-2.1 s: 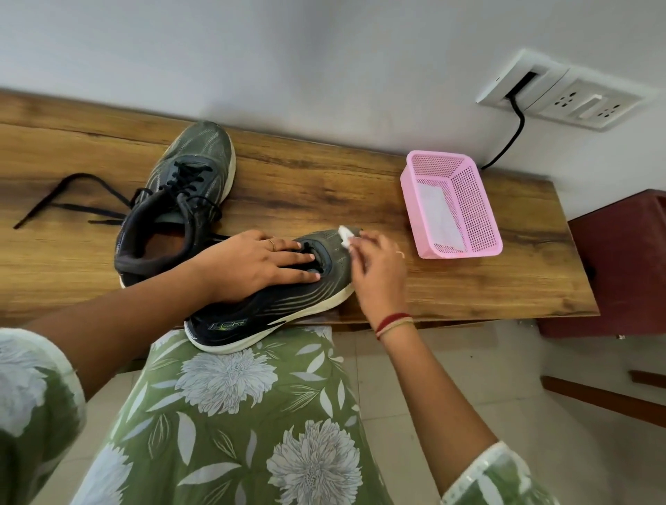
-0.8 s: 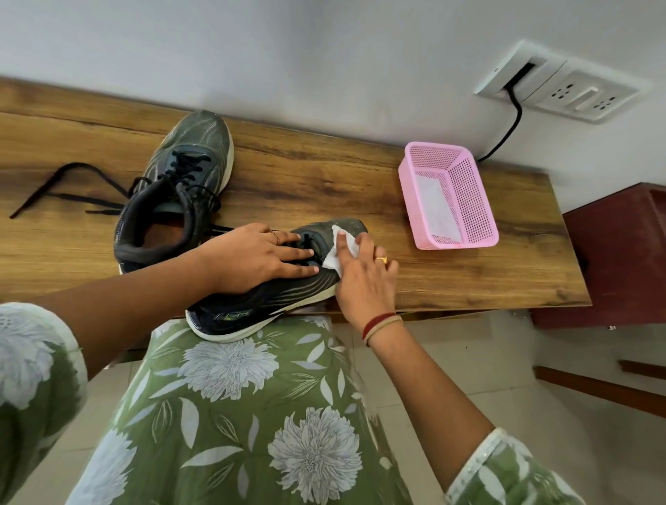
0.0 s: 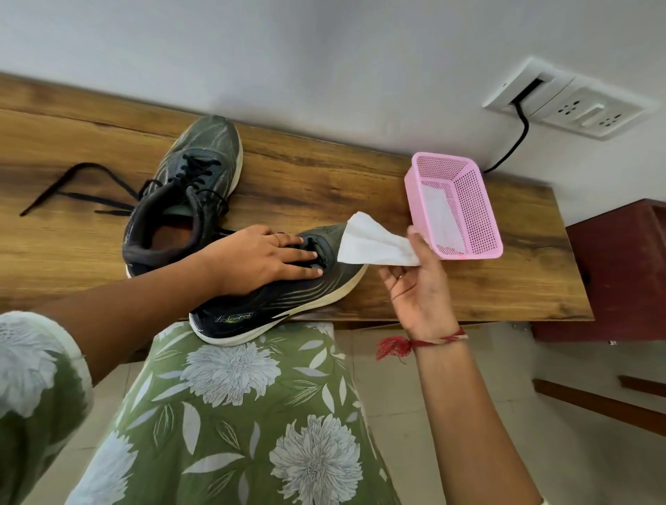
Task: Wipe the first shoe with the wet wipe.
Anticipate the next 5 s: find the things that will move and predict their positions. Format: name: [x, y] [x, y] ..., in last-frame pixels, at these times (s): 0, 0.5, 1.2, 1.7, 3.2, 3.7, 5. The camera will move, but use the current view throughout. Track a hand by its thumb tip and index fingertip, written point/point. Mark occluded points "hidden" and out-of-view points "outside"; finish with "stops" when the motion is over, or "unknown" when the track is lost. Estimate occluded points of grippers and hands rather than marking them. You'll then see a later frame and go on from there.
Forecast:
white wet wipe: [373, 244] [341, 258] [350, 264] [342, 268] [342, 272] [341, 268] [359, 248]
left hand: [285, 266]/[331, 267] [288, 267]/[325, 269] [289, 270]/[330, 270] [289, 268]/[318, 269] [292, 271]/[321, 268] [290, 271]/[313, 269] [295, 279]/[318, 260]
right hand: [407, 234]/[408, 233] [349, 276]/[342, 253] [363, 270]/[352, 254] [350, 282]/[343, 257] [363, 284]/[352, 255] [352, 276]/[347, 247] [365, 257]/[360, 241]

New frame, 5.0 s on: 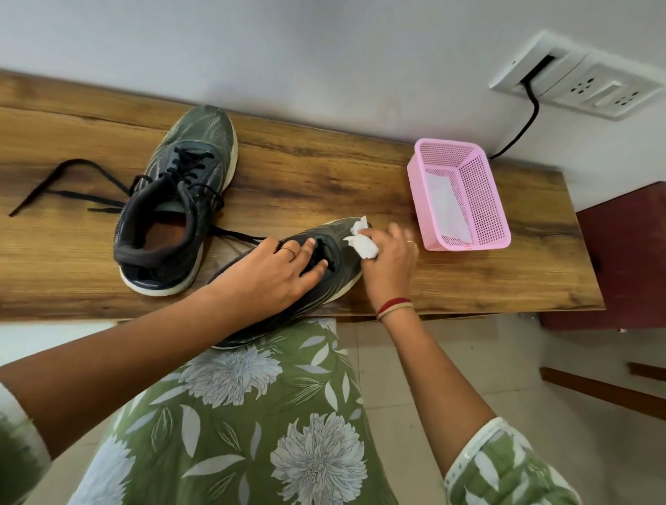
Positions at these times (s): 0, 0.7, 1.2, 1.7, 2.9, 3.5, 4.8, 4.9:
dark grey sneaker: [291, 279] [290, 276] [278, 275] [270, 272] stops
white wet wipe: [361, 241] [363, 237] [411, 267] [395, 254] [340, 264] [342, 272] [353, 265] [353, 263]
left hand: [294, 275]/[318, 255] [297, 270]/[335, 253] [271, 254]/[322, 265] [345, 270]/[316, 251] [313, 264]/[310, 260] [310, 271]/[313, 262] [321, 268]/[312, 260] [322, 269]/[312, 260]
right hand: [367, 249]/[361, 234] [380, 245]/[370, 227] [403, 261]/[401, 248] [379, 252]/[382, 238] [344, 270]/[337, 245] [354, 270]/[346, 249] [368, 269]/[362, 239] [365, 268]/[362, 239]

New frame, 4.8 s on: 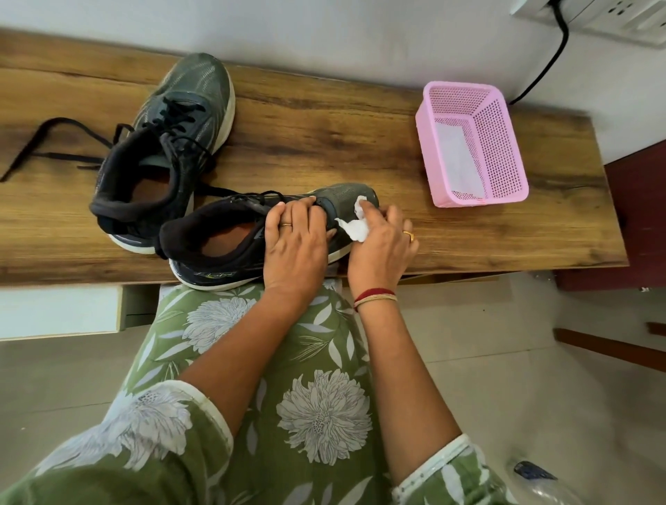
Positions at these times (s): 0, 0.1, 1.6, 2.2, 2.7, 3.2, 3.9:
white wet wipe: [356, 223] [356, 222] [346, 243] [382, 236] [353, 246] [354, 236] [383, 195]
left hand: [323, 227]/[313, 219] [324, 228]/[313, 218] [325, 216]/[309, 200] [324, 216]/[308, 201] [318, 226]/[308, 196] [338, 256]/[322, 201] [342, 255]/[324, 197]
right hand: [372, 227]/[365, 196] [369, 226]/[365, 195] [355, 234]/[355, 212] [369, 235]/[372, 220] [347, 245]/[343, 234] [360, 232]/[355, 218] [382, 196]/[378, 184]

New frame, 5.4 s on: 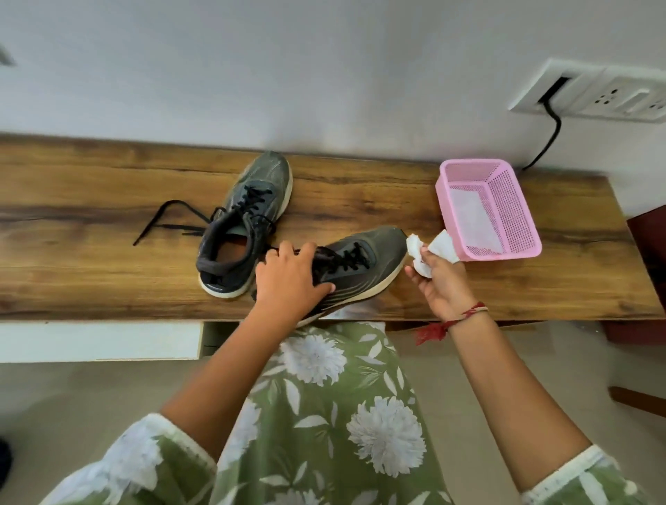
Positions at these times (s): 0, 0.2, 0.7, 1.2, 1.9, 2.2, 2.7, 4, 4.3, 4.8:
dark grey sneaker: [333, 274] [331, 269] [330, 275] [311, 269] [324, 342] [322, 336] [323, 327] [244, 388] [228, 405] [231, 399]
white wet wipe: [431, 253] [424, 262] [424, 266] [465, 238] [454, 316] [415, 321] [439, 329] [373, 294] [367, 308] [342, 365]
left hand: [334, 281]/[309, 246] [332, 277]/[310, 246] [344, 273]/[310, 260] [306, 271]/[284, 241] [313, 323]/[314, 265] [334, 326]/[324, 266] [353, 307]/[324, 272] [284, 400]/[238, 338] [275, 411]/[225, 355] [272, 410]/[220, 351]
right hand: [418, 249]/[419, 243] [411, 257]/[411, 249] [407, 263]/[406, 251] [443, 224]/[445, 209] [436, 306]/[435, 290] [400, 315]/[398, 293] [421, 320]/[419, 315] [375, 285]/[368, 261] [359, 297]/[363, 273] [332, 345]/[324, 318]

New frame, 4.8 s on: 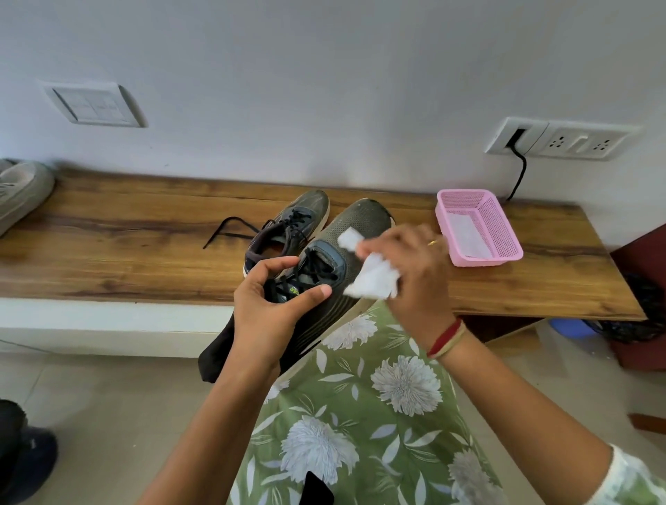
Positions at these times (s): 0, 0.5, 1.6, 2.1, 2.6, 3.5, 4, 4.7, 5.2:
dark grey sneaker: [307, 286] [303, 289] [308, 309] [314, 314] [312, 321] [317, 327] [308, 313] [314, 323] [316, 320]
white wet wipe: [370, 271] [389, 243] [377, 274] [401, 248] [386, 265] [366, 286] [433, 240] [392, 253] [387, 262]
left hand: [331, 291]/[301, 261] [330, 290]/[303, 260] [344, 311]/[332, 278] [346, 319]/[336, 292] [347, 324]/[339, 298] [348, 323]/[339, 300] [309, 305]/[300, 284] [298, 336]/[300, 296] [287, 322]/[304, 287]
right hand: [365, 257]/[360, 243] [378, 240]/[379, 223] [373, 270]/[369, 257] [394, 245]/[393, 233] [381, 264]/[375, 254] [368, 281]/[359, 273] [418, 233]/[420, 226] [377, 243]/[376, 248] [379, 263]/[380, 253]

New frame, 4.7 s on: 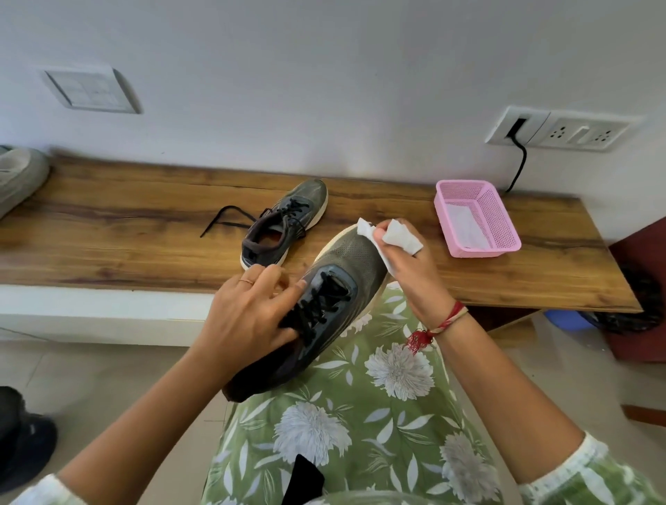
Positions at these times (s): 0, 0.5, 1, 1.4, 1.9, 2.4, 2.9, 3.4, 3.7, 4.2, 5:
white wet wipe: [389, 239] [384, 249] [360, 288] [370, 258] [385, 247] [364, 276] [388, 261] [375, 278] [360, 294] [369, 281] [439, 256]
left hand: [294, 322]/[296, 283] [283, 309]/[301, 274] [280, 306]/[297, 272] [284, 311]/[299, 273] [300, 294]/[309, 268] [289, 317]/[308, 278] [298, 320]/[317, 282] [297, 317]/[315, 282] [290, 318]/[309, 279] [302, 324]/[320, 287] [278, 307]/[286, 290]
right hand: [374, 230]/[373, 235] [376, 250]/[377, 240] [360, 288]/[356, 272] [368, 260]/[368, 245] [382, 250]/[377, 240] [360, 276]/[351, 266] [387, 259]/[383, 252] [370, 277]/[366, 271] [368, 284]/[353, 280] [370, 279]/[364, 268] [426, 251]/[418, 240]

